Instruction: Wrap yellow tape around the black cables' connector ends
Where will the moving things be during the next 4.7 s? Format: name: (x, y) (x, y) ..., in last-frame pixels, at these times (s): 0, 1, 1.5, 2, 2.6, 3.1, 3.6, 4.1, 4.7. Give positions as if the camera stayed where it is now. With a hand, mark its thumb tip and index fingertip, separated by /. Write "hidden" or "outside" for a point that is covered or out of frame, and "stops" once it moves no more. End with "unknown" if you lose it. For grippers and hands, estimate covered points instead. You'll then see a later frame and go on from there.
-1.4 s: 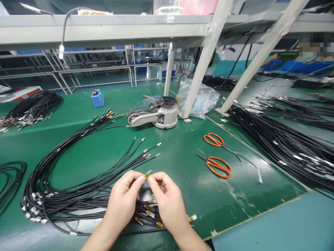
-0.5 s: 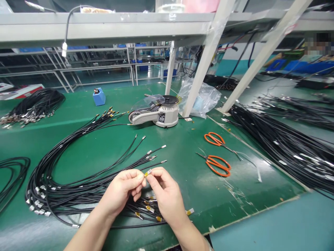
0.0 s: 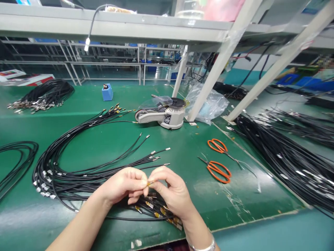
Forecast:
black cable with metal connector: (150, 182) (162, 192) hidden hidden hidden hidden hidden hidden hidden
black cable with metal connector: hidden hidden (167, 162) (163, 160) (156, 158) (170, 172) stops
piece of yellow tape: hidden hidden hidden hidden (172, 158) (173, 179) (172, 180) stops
left hand: (150, 184)/(147, 194) (162, 182)/(161, 189) (164, 163)/(164, 168) unknown
right hand: (151, 182)/(149, 183) (167, 197)/(166, 202) (191, 113)/(188, 115) unknown

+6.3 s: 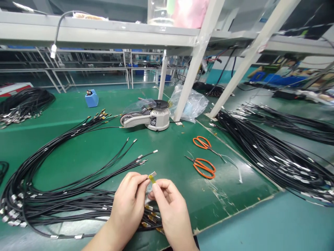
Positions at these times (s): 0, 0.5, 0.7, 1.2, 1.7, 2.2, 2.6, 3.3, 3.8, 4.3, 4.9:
black cable with metal connector: (152, 175) (152, 176) (151, 176) (151, 175) (150, 186) (161, 189) (165, 201) hidden hidden hidden hidden
black cable with metal connector: hidden hidden hidden hidden hidden hidden hidden (138, 160) (142, 159) (143, 164) (143, 172)
piece of yellow tape: (152, 179) (150, 179) (149, 179) (149, 179) (148, 189) (158, 191) hidden hidden hidden hidden hidden
piece of yellow tape: hidden hidden hidden hidden hidden hidden hidden hidden hidden (169, 106) (144, 180)
left hand: (145, 181)/(150, 179) (149, 180)/(149, 188) (149, 179)/(146, 188) (150, 179)/(147, 189) (149, 188)/(145, 201) (156, 190)/(153, 200) (165, 199)/(163, 213) (134, 160)/(137, 163) (138, 163)/(141, 157) unknown
right hand: (152, 183)/(152, 187) (152, 182)/(152, 187) (152, 181)/(152, 187) (152, 180)/(151, 186) (149, 189)/(151, 189) (163, 185)/(161, 189) (167, 196)/(170, 206) (181, 182)/(179, 185) (176, 110)/(174, 112) (171, 100)/(170, 102) (150, 194)/(147, 180)

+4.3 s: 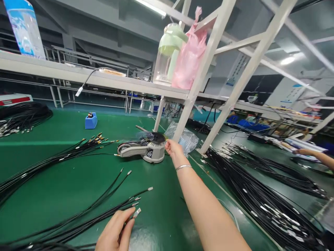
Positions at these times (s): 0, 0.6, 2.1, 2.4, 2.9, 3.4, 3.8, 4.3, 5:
black cable with metal connector: (138, 205) (139, 216) (139, 217) (139, 216) (139, 214) (139, 216) (140, 220) (141, 223) (141, 223)
piece of yellow tape: (166, 140) (139, 229) (139, 230) (138, 227) (138, 224) (138, 222) (139, 223) (139, 226) (138, 228)
right hand: (168, 136)/(167, 136) outside/(143, 229) outside/(142, 230) (144, 250)/(141, 228) (144, 246)/(140, 225) (138, 229)/(140, 225) (139, 225)/(136, 226) (138, 232)/(136, 237) (137, 230)/(138, 238)

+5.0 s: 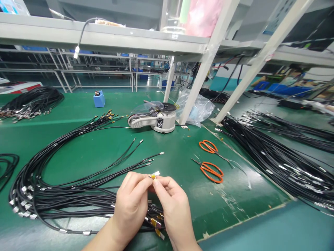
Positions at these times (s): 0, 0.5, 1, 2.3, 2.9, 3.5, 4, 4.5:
black cable with metal connector: (156, 174) (155, 174) (154, 173) (153, 173) (154, 174) (154, 178) (159, 187) (170, 206)
piece of yellow tape: (153, 177) (153, 177) (154, 178) (150, 176) (151, 176) (152, 180) (157, 188) hidden
left hand: (146, 182)/(156, 181) (146, 182)/(156, 176) (145, 178)/(150, 176) (151, 176)/(149, 184) (152, 176)/(148, 186) (154, 180)/(149, 191) (158, 188)/(152, 197) (167, 202)/(164, 216)
right hand: (152, 178)/(153, 185) (153, 178)/(152, 184) (158, 183)/(154, 177) (153, 178)/(152, 183) (153, 179)/(153, 185) (153, 181)/(155, 187) (160, 184)/(157, 187) (169, 202)/(173, 209)

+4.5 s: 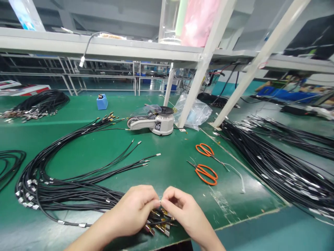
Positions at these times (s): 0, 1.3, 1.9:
piece of yellow tape: hidden (175, 110) (144, 177)
left hand: (158, 199)/(155, 212) (141, 173)/(145, 171) (137, 175)/(141, 178)
right hand: (159, 198)/(163, 205) (178, 107)/(177, 109) (148, 187)/(145, 177)

